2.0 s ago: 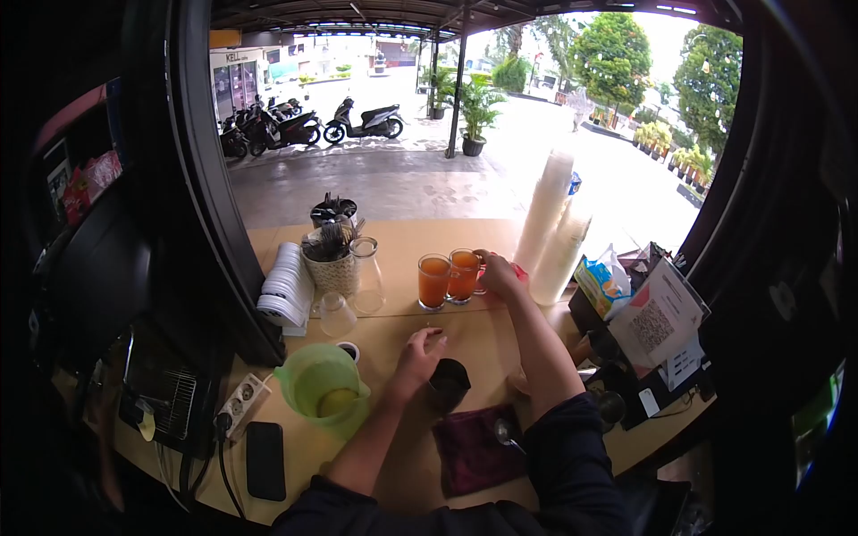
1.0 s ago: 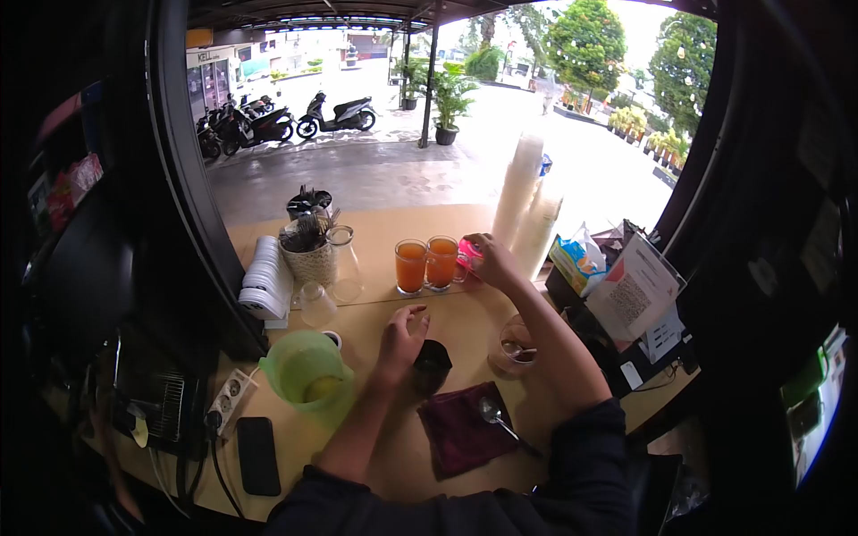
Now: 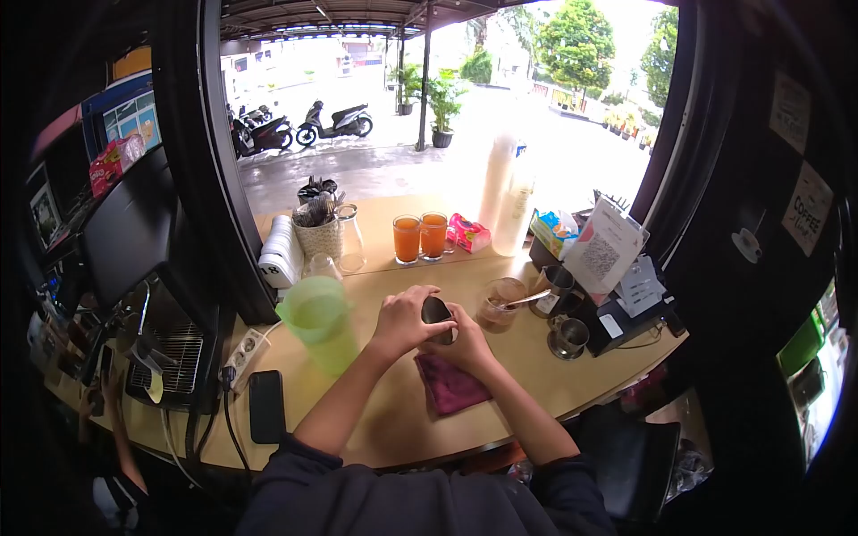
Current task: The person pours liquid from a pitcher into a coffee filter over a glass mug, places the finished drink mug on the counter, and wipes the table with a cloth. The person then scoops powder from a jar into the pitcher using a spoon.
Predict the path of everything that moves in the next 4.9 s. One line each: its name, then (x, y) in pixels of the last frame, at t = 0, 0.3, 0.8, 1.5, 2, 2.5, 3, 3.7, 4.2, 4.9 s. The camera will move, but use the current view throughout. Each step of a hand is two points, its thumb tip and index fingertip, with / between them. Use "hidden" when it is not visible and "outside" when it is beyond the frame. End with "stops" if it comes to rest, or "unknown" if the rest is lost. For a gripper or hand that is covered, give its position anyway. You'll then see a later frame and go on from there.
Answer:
steel pitcher: (437, 319) (439, 333) (433, 350) (431, 345) (428, 349) (423, 345) (420, 346) (432, 350) (426, 340) (423, 336)
maroon cloth: (452, 383) (452, 383) (452, 383) (452, 383) (452, 383) (452, 383) (466, 382) (565, 384) (462, 400) (443, 360)
metal spoon: (492, 371) (492, 370) (491, 369) (575, 348) (586, 349) (593, 350) stops
left hand: (454, 326)/(433, 292) (415, 316)/(402, 321) (405, 324)/(406, 336) (401, 326)/(404, 338) (404, 330)/(401, 344) (395, 328)/(395, 340) (391, 328)/(389, 343) (401, 333)/(400, 347) (393, 324)/(394, 337) (386, 319)/(388, 334)
right hand: (425, 346)/(441, 306) (431, 357)/(451, 317) (501, 386)/(513, 381) (580, 366)/(586, 365) (588, 355)/(594, 347) (482, 378)/(493, 350) (463, 385)/(469, 356) (559, 380)/(586, 365) (432, 422)/(460, 375) (416, 377)/(429, 343)

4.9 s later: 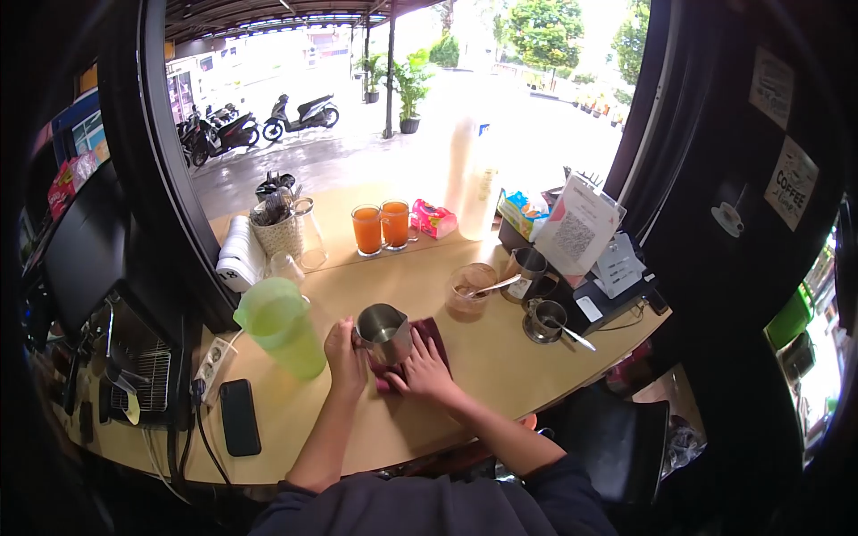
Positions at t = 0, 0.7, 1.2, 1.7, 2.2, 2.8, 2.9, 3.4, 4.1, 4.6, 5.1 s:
steel pitcher: (383, 335) (487, 346) (497, 343) stops
maroon cloth: (413, 355) (429, 375) stops
long metal spoon: (495, 287) (495, 287) (494, 284) (503, 293) (503, 294) (503, 293) (505, 292) (502, 293) (513, 286) (525, 272) (502, 276)
round wooden jar lid: (480, 275) (480, 275) (480, 275) (480, 275) (485, 278) (486, 277) (484, 275) (482, 257) (474, 246) (467, 271) (474, 277)
left hand: (344, 318)/(348, 335) (460, 325)/(462, 337) (470, 322)/(470, 335) (471, 258)/(461, 256) (495, 290)/(474, 268) (491, 290)/(479, 261) (487, 288)/(477, 260) (488, 269)/(474, 253) (465, 239)/(459, 236) (474, 290)/(458, 257) (476, 299)/(453, 254)
right hand: (386, 376)/(396, 338) (518, 294)/(525, 287) (514, 288)/(508, 280) (521, 310)/(515, 296) (520, 315)/(513, 302) (520, 317)/(513, 303) (521, 315)/(515, 302) (518, 317)/(513, 304) (540, 295)/(531, 291) (559, 279)/(548, 279) (537, 277)/(526, 276)

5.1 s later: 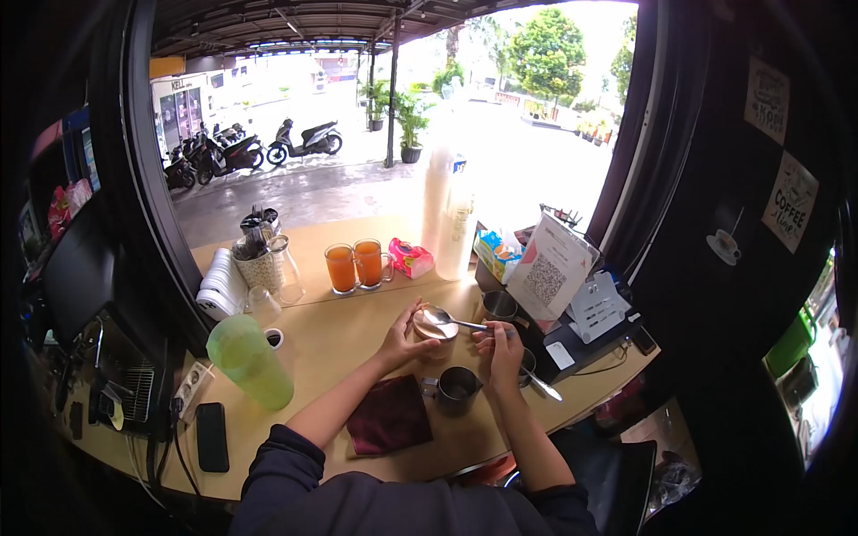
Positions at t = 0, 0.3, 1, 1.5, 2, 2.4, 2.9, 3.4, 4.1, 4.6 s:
steel pitcher: (456, 390) (456, 390) (456, 390) (456, 390) (456, 390) (456, 390) (456, 390) (455, 390) (412, 341) (392, 364)
maroon cloth: (389, 415) (389, 415) (389, 415) (389, 415) (389, 415) (389, 415) (389, 415) (382, 426) (425, 394) (452, 374)
long metal spoon: (461, 323) (458, 325) (457, 322) (460, 311) (465, 292) (470, 286) stops
glass jar of brown powder: (434, 338) (434, 337) (435, 333) (438, 322) (445, 304) (456, 292) stops
round wooden jar lid: (434, 323) (434, 322) (435, 320) (440, 309) (447, 289) (458, 279) stops
left hand: (437, 344)/(418, 297) (437, 344)/(422, 302) (450, 347)/(434, 309) (451, 335)/(435, 297) (452, 316)/(442, 280) (462, 307)/(450, 272) (458, 311)/(438, 289) (434, 396)/(440, 382) (398, 355)/(394, 343) (378, 379)/(372, 365)
right hand: (499, 324)/(489, 322) (496, 326)/(485, 324) (489, 332)/(487, 329) (485, 330)/(483, 322) (484, 335)/(494, 318) (503, 339)/(499, 335) (504, 371)/(499, 370) (397, 438)/(387, 428) unknown

